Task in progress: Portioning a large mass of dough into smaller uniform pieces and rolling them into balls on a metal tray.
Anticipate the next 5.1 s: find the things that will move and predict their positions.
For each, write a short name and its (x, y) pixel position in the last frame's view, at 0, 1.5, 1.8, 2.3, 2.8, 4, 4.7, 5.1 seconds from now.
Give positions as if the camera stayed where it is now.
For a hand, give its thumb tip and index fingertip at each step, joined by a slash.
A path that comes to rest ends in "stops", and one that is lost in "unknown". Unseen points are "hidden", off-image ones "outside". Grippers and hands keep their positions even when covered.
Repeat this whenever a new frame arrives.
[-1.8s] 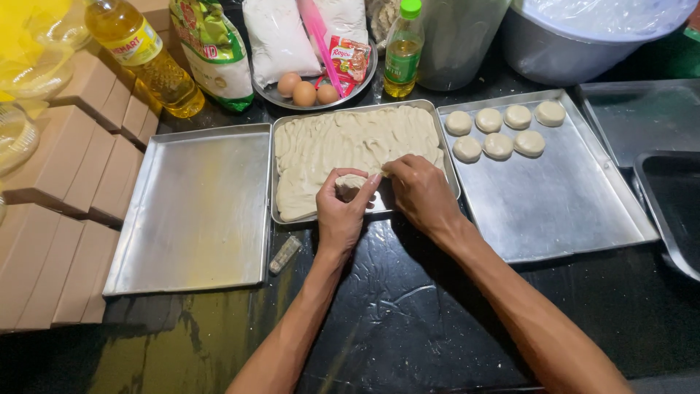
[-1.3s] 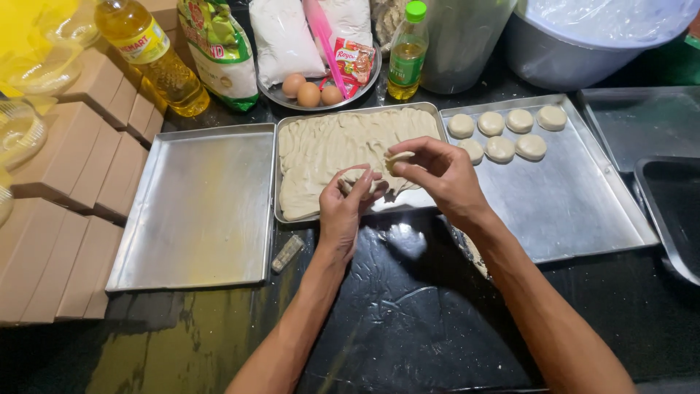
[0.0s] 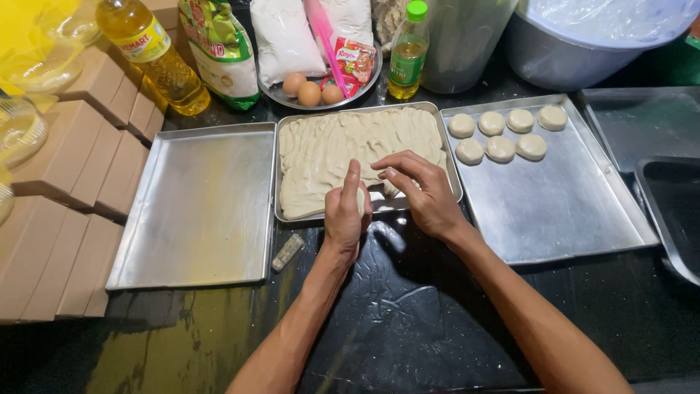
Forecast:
small piece of dough: (359, 200) (365, 206) (367, 205) (369, 203) (367, 204) (353, 207) (359, 195) (375, 186)
left hand: (351, 166)/(364, 208) (368, 174)/(381, 195) (373, 177)/(380, 187) (374, 177)/(386, 191) (375, 182)/(383, 178) (343, 168)/(353, 205) (340, 174)/(365, 179) (349, 169)/(370, 160)
right hand: (390, 172)/(376, 168) (394, 166)/(384, 161) (394, 168)/(389, 160) (394, 168)/(388, 161) (394, 169)/(389, 161) (376, 183)/(367, 179) (352, 215)/(358, 172) (376, 194)/(369, 176)

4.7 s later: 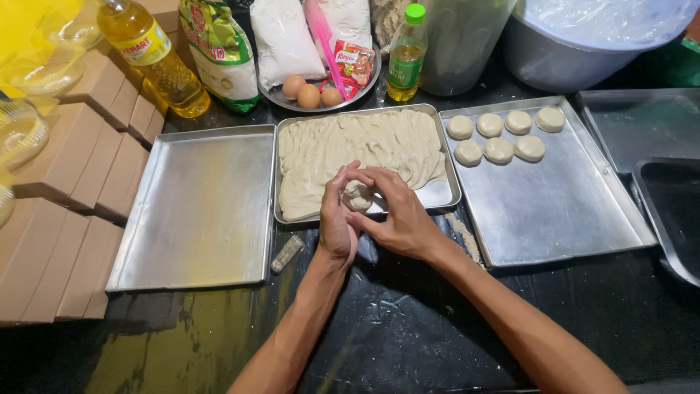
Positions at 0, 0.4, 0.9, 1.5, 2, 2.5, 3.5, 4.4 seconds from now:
small piece of dough: (357, 196) (373, 187) (392, 174) (391, 173) (400, 179) (396, 169) (395, 171) (387, 185)
left hand: (338, 175)/(363, 179) (347, 170)/(367, 160) (374, 187)/(399, 170) (369, 186)/(398, 170) (344, 173)/(379, 162) (333, 169)/(371, 153) (294, 162)/(361, 155) (320, 158)/(352, 150)
right hand: (350, 216)/(356, 173) (374, 195)/(367, 176) (412, 152)/(390, 144) (382, 180)/(376, 166) (381, 181)/(382, 175) (394, 166)/(384, 158) (394, 164)/(386, 159) (374, 186)/(359, 184)

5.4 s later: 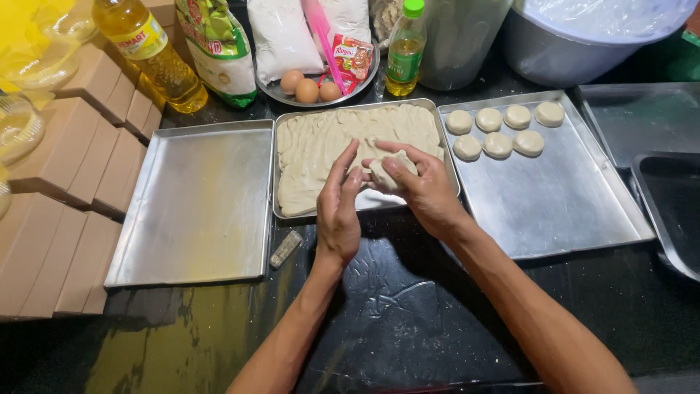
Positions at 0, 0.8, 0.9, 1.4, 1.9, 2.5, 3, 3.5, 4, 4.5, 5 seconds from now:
small piece of dough: (390, 173) (359, 214) (358, 209) (364, 205) (376, 200) (400, 190) (391, 189) (370, 205) (359, 205) (376, 201) (358, 208)
left hand: (355, 172)/(357, 142) (331, 166)/(375, 179) (333, 164)/(373, 184) (335, 164)/(374, 185) (323, 167)/(363, 165) (328, 167)/(364, 171) (328, 167)/(364, 168) (317, 169)/(356, 159) (331, 172)/(384, 157) (385, 190)/(402, 188) (347, 169)/(371, 193)
right hand: (388, 161)/(375, 146) (338, 222)/(342, 169) (354, 205)/(351, 170) (370, 186)/(364, 170) (365, 200)/(369, 192) (402, 147)/(378, 166) (403, 152)/(374, 180) (351, 201)/(338, 189) (345, 213)/(350, 158) (378, 189)/(384, 148) (382, 181)/(373, 164)

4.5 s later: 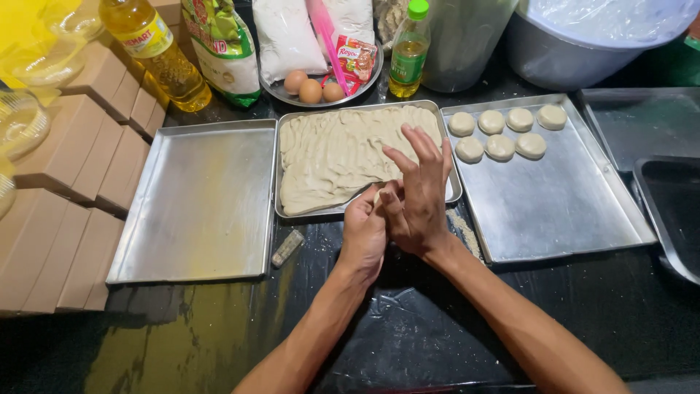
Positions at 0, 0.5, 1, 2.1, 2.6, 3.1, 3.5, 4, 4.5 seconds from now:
small piece of dough: (380, 201) (361, 208) (369, 209) (411, 212) (352, 224) (395, 220) (401, 220) (372, 201) (371, 204)
left hand: (389, 190)/(405, 188) (351, 169)/(375, 192) (365, 178)/(361, 151) (396, 194)/(407, 166) (301, 165)/(339, 140) (383, 187)/(425, 180) (395, 188)/(430, 191) (388, 194)/(396, 179) (388, 183)/(388, 164)
right hand: (383, 188)/(388, 148) (386, 181)/(378, 164) (381, 181)/(375, 160) (422, 157)/(406, 123) (341, 243)/(338, 177) (393, 189)/(391, 134) (411, 169)/(417, 142) (399, 173)/(396, 153) (393, 176)/(388, 155)

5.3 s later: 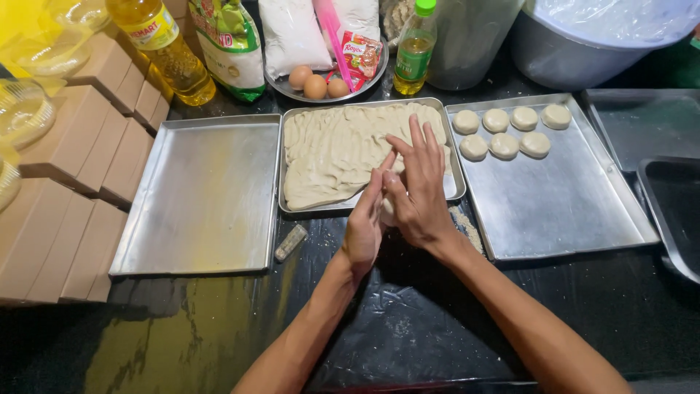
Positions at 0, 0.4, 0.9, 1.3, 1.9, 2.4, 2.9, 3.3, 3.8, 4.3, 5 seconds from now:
small piece of dough: (387, 211) (348, 216) (393, 218) (399, 203) (371, 190) (392, 181) (405, 162) (421, 149) (393, 172) (426, 170) (379, 180)
left hand: (371, 171)/(396, 151) (304, 162)/(341, 137) (380, 185)/(418, 173) (360, 169)/(421, 170) (324, 163)/(365, 143) (366, 201)/(331, 123) (356, 196)/(345, 124) (399, 209)/(396, 163) (387, 205)/(384, 194) (387, 191)/(385, 180) (348, 164)/(370, 166)
right hand: (388, 175)/(390, 137) (345, 226)/(339, 173) (387, 186)/(379, 148) (409, 167)/(407, 137) (373, 207)/(369, 176) (391, 181)/(389, 159) (413, 153)/(402, 144) (422, 148)/(424, 131) (393, 178)/(386, 159) (445, 146)/(411, 141) (378, 181)/(368, 168)

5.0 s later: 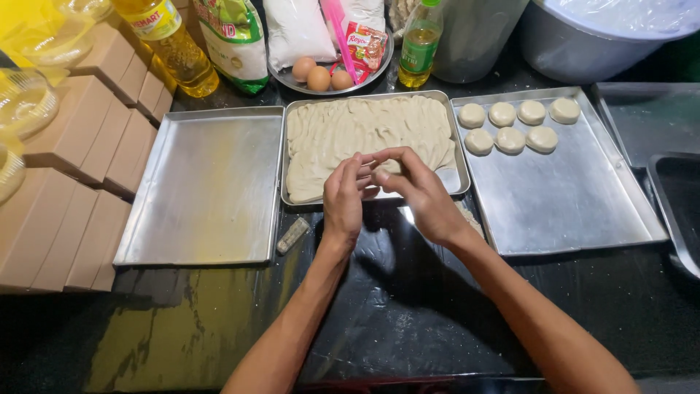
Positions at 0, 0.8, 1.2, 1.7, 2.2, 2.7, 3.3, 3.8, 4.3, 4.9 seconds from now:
small piece of dough: (385, 173) (370, 202) (382, 189) (385, 199) (388, 210) hidden hidden (398, 213) (392, 208) (386, 203)
left hand: (352, 156)/(375, 158) (346, 152)/(377, 196) (339, 155)/(377, 153) (337, 155)/(397, 155) (337, 159)/(413, 156) (326, 160)/(383, 153) (304, 154)/(367, 133) (369, 172)/(429, 177) (335, 161)/(402, 155) (330, 161)/(385, 139)
right hand: (384, 174)/(373, 161) (378, 173)/(378, 159) (377, 187)/(376, 177) (336, 234)/(334, 182) (385, 178)/(375, 137) (344, 243)/(338, 170) (346, 229)/(350, 159) (398, 176)/(400, 128) (344, 240)/(346, 164) (387, 178)/(393, 133)

